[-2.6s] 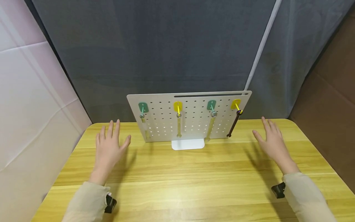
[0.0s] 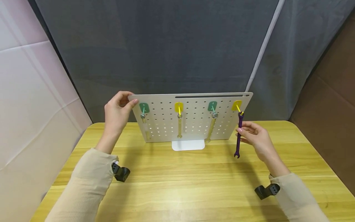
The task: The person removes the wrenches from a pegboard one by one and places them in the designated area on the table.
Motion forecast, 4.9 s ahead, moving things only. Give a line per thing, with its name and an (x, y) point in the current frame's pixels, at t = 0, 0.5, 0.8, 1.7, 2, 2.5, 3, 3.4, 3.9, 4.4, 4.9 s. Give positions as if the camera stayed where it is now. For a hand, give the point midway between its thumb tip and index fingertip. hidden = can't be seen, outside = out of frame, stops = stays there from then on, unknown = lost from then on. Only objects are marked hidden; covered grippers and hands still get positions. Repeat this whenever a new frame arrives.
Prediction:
purple wrench: (239, 135) (239, 134) (238, 135) (225, 152) (221, 157) (220, 164) (221, 168) stops
right hand: (229, 127) (229, 126) (229, 126) (215, 143) (211, 149) (210, 158) (211, 164) (212, 165) (212, 165) (213, 160) (212, 138)

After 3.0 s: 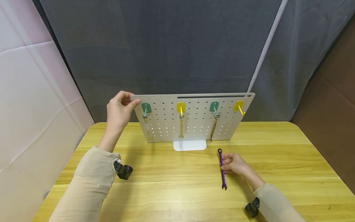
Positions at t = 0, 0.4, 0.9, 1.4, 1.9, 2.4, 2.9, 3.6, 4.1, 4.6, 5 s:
large silver wrench: (214, 128) (214, 128) (214, 128) (214, 128) (214, 128) (214, 128) (214, 128) (213, 132) (215, 139) (217, 141) (217, 141)
right hand: (213, 164) (214, 165) (214, 165) (214, 161) (214, 138) (208, 134) (207, 131) (205, 135) (206, 136) stops

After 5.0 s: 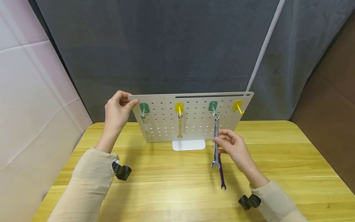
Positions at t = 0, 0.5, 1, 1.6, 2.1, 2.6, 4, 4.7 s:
large silver wrench: (216, 141) (216, 139) (219, 140) (222, 148) (228, 156) (229, 164) (230, 170) (230, 170)
right hand: (207, 136) (208, 135) (210, 136) (213, 143) (218, 151) (220, 160) (221, 166) (221, 167)

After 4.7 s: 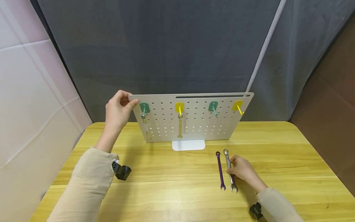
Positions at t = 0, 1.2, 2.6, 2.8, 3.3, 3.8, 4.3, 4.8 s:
small silver wrench: (180, 126) (180, 126) (182, 135) (183, 136) (184, 136) (185, 134) (198, 138) (217, 146)
right hand: (221, 167) (182, 140) (173, 136) (174, 136) (176, 136) (177, 134) (189, 136) (207, 143)

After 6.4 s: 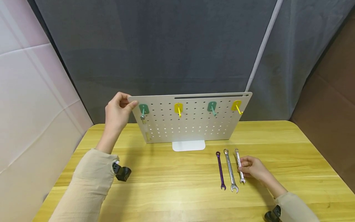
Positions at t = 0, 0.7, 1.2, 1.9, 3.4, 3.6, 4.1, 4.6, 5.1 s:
silver wrench with white label: (146, 128) (146, 128) (146, 128) (146, 128) (146, 128) (146, 128) (146, 128) (145, 133) (146, 137)
right hand: (230, 164) (230, 165) (230, 166) (230, 166) (172, 135) (160, 132) (144, 130) (139, 132) (138, 133)

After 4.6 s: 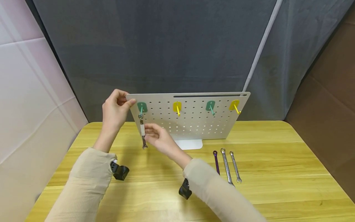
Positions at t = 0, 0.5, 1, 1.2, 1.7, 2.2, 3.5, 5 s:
silver wrench with white label: (143, 131) (144, 136) (143, 136) (143, 136) (143, 134) (157, 143) (211, 152) (246, 167)
right hand: (137, 131) (135, 132) (135, 131) (135, 132) (135, 130) (148, 138) (201, 145) (236, 163)

